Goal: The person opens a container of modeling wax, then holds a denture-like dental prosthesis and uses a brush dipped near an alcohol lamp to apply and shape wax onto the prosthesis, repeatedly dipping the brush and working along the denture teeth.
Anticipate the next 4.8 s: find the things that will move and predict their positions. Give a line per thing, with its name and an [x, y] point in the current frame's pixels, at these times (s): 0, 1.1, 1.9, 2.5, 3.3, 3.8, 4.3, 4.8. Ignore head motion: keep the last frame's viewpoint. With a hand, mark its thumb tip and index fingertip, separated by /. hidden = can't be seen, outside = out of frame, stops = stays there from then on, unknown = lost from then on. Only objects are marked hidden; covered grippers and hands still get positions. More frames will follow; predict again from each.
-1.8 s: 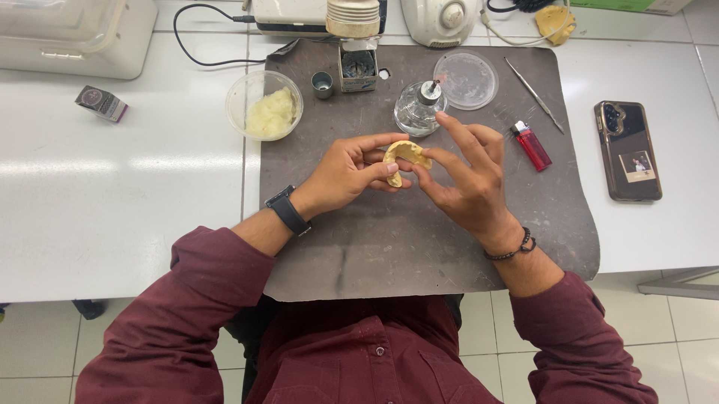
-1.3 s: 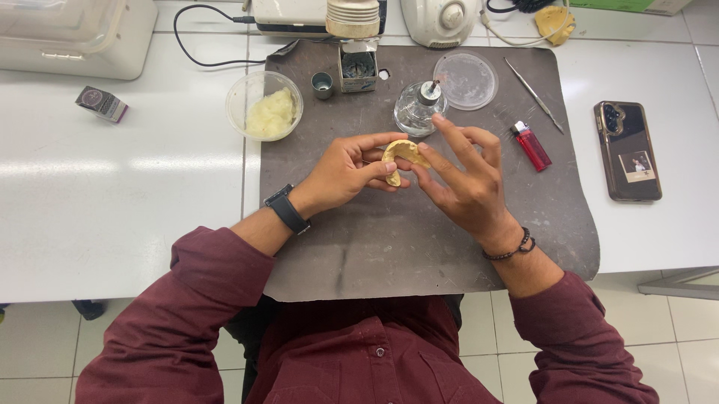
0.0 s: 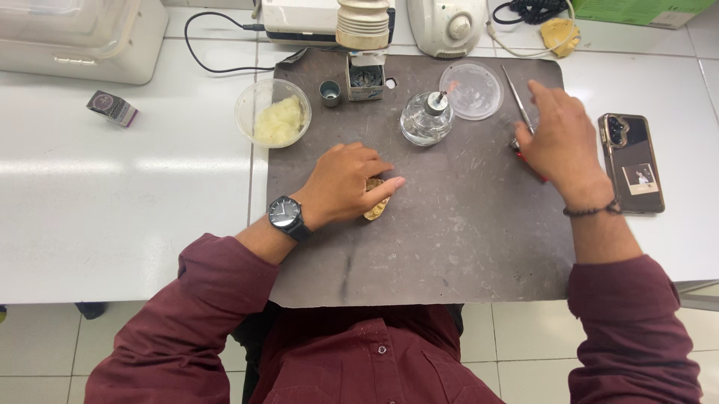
clear plastic tub of pale yellow paste: [274, 113] [274, 113] [281, 108] [349, 157] [398, 214] [404, 209] [255, 111] [357, 223]
clear round plastic lid: [471, 91] [509, 100] [281, 103] [350, 153] [399, 211] [404, 207] [255, 109] [357, 222]
left hand: [396, 182]/[387, 175] [334, 129]/[335, 107] [307, 143]/[270, 69] [354, 199]/[372, 117] [411, 179]/[405, 177] [408, 177]/[404, 168] [235, 69]/[230, 72] [344, 184]/[354, 176]
right hand: [517, 124]/[532, 85] [491, 137]/[528, 48] [482, 173]/[520, 120] [450, 203]/[448, 153] [407, 206]/[412, 156] [417, 203]/[439, 149] [401, 200]/[428, 160] [395, 235]/[398, 169]

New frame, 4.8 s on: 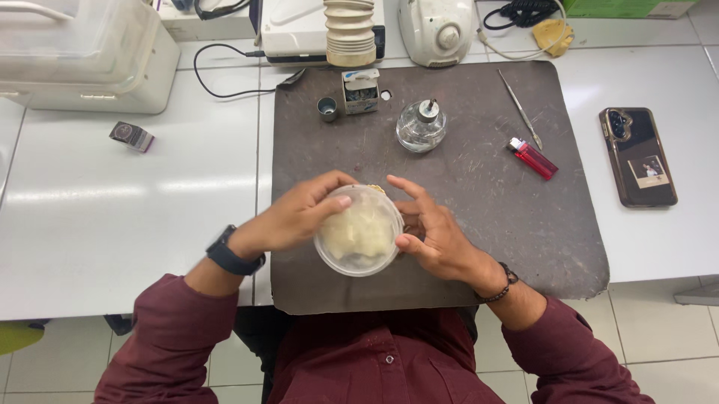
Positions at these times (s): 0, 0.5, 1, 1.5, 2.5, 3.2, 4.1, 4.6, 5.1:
yellow dental arch cast: [377, 189] [377, 189] [377, 189] [377, 189] [377, 189] [377, 189] [377, 189] [375, 205] [323, 148]
clear plastic tub of pale yellow paste: [358, 231] [198, 122] [189, 125] stops
clear round plastic lid: [358, 230] [197, 119] [188, 122] stops
small cardboard box of blue wax: [361, 93] [361, 93] [361, 95] [335, 142] [344, 152] stops
thin metal wax carving tool: [520, 108] [520, 108] [520, 108] [520, 108] [520, 108] [520, 108] [594, 51] [547, 68] [516, 104]
left hand: [345, 194]/[356, 186] [192, 102]/[161, 76] [370, 99]/[367, 52] [313, 123]/[320, 109] [343, 177]/[339, 128] [354, 185]/[336, 131] [354, 181]/[341, 134] [385, 231]/[372, 188] [344, 170]/[325, 125]
right hand: [396, 241]/[398, 176] [391, 220]/[407, 173] [397, 220]/[404, 192] [392, 226]/[396, 202] [373, 176]/[365, 156] [402, 143]/[404, 122] [597, 48]/[597, 53] [550, 63]/[550, 59] [516, 115]/[508, 93]

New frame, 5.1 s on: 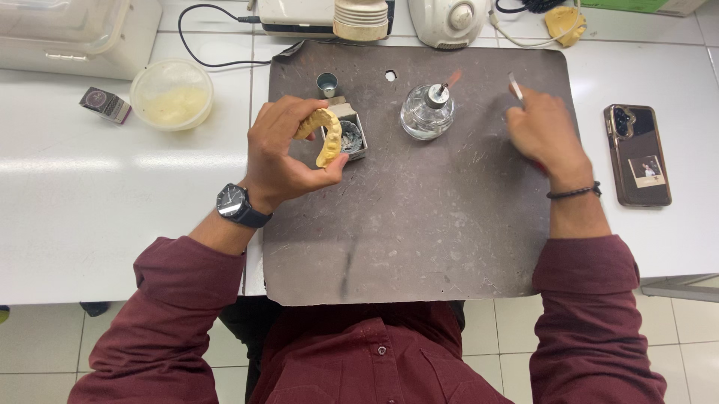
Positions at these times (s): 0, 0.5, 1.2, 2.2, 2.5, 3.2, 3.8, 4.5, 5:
yellow dental arch cast: [326, 131] [315, 122] [308, 88] [324, 114] [333, 121] [331, 116] [332, 116] [347, 145] [350, 173]
small cardboard box of blue wax: [351, 136] [351, 136] [351, 136] [352, 144] [368, 156] [369, 156] [369, 156] [372, 158] [374, 171]
thin metal wax carving tool: [519, 94] [527, 128] [522, 76] [511, 80] stops
left hand: [343, 155]/[325, 105] [336, 144]/[315, 93] [292, 99]/[297, 67] [333, 133]/[331, 102] [338, 147]/[341, 107] [342, 150]/[334, 98] [343, 151]/[335, 99] [349, 183]/[354, 125] [342, 210]/[360, 159]
right hand: [518, 106]/[511, 83] [530, 85]/[501, 104] [531, 67]/[515, 75] [519, 73]/[507, 79] stops

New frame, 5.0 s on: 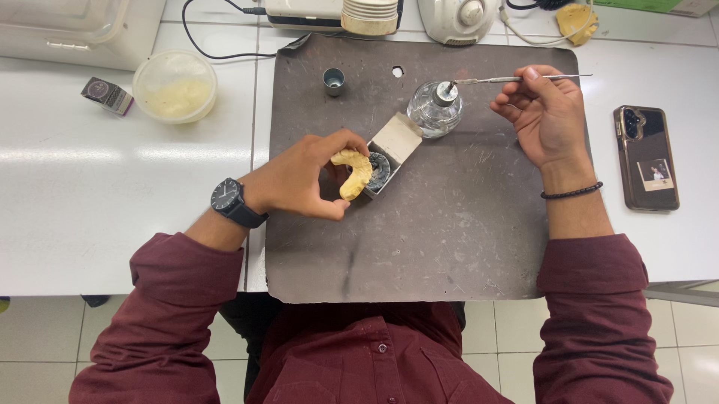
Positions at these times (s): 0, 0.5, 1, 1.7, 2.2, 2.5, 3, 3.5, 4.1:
yellow dental arch cast: [355, 169] [333, 127] [344, 138] [352, 144] [351, 144] [348, 137] [367, 144] [371, 150] [371, 150]
thin metal wax carving tool: [522, 79] [524, 78] [465, 129] [437, 139] [436, 138] [440, 133] [472, 141] [467, 149] [510, 130]
left hand: [346, 207]/[365, 156] [336, 163]/[338, 108] [346, 166]/[349, 127] [351, 171]/[357, 134] [351, 173]/[356, 135] [351, 170]/[356, 127] [370, 187]/[365, 123] [372, 191]/[370, 128] [375, 189]/[373, 128]
right hand: [533, 69]/[521, 75] [532, 71]/[520, 76] [462, 127]/[453, 130] [425, 141]/[421, 139] [425, 138]/[421, 137] [441, 128]/[432, 131] [468, 138]/[464, 139] [455, 147]/[456, 145] [511, 120]/[497, 121]

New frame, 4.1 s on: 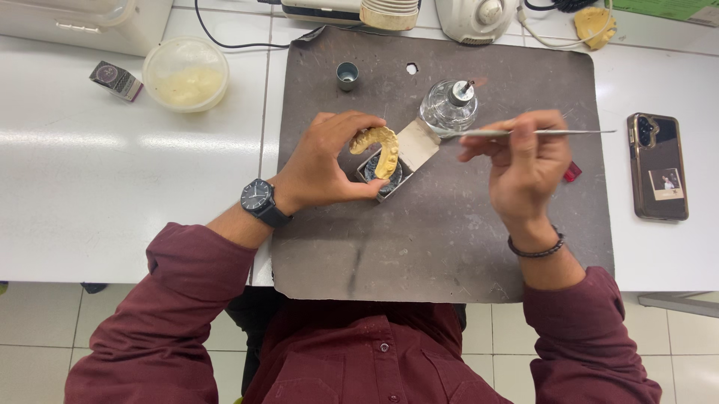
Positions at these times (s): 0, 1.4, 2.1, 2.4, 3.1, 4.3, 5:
yellow dental arch cast: [381, 147] [386, 154] [358, 123] [370, 137] [373, 142] [393, 172] [393, 171]
thin metal wax carving tool: [524, 132] [543, 108] [539, 123] [465, 171] [460, 172] [491, 196] [491, 194]
left hand: [383, 187]/[384, 125] [398, 188]/[391, 124] [372, 148]/[360, 104] [383, 166]/[374, 121] [387, 174]/[377, 123] [396, 203]/[405, 147] [395, 204]/[404, 148]
right hand: [525, 123]/[511, 123] [531, 96]/[536, 102] [514, 111]/[515, 111] [427, 167]/[432, 158] [422, 164]/[427, 159] [435, 186]/[449, 188] [436, 185]/[446, 186]

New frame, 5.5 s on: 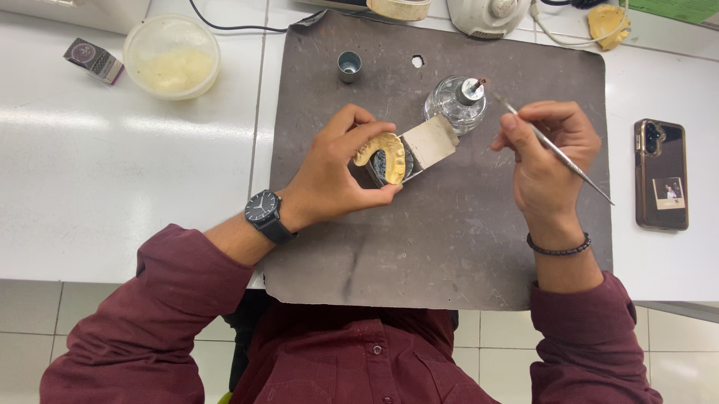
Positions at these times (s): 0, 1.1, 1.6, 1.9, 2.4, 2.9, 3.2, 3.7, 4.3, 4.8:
yellow dental arch cast: [385, 153] [367, 119] [370, 121] [371, 124] [374, 131] [373, 131] [394, 156] stops
thin metal wax carving tool: [553, 147] [543, 129] [477, 169] [462, 187] [457, 185] [468, 176] [493, 171] [495, 192] [495, 192] [501, 186]
left hand: [394, 190]/[393, 129] [384, 155]/[366, 94] [386, 155]/[370, 93] [387, 158]/[371, 96] [389, 164]/[376, 108] [387, 164]/[375, 108] [393, 190]/[403, 124] [394, 197]/[407, 133] stops
right hand: [512, 118]/[523, 115] [522, 105]/[527, 104] [447, 158]/[453, 153] [422, 171]/[429, 168] [421, 168]/[428, 167] [433, 161]/[439, 157] [454, 165]/[460, 159] [442, 180]/[454, 181] [441, 179]/[453, 180] [447, 174]/[460, 171]

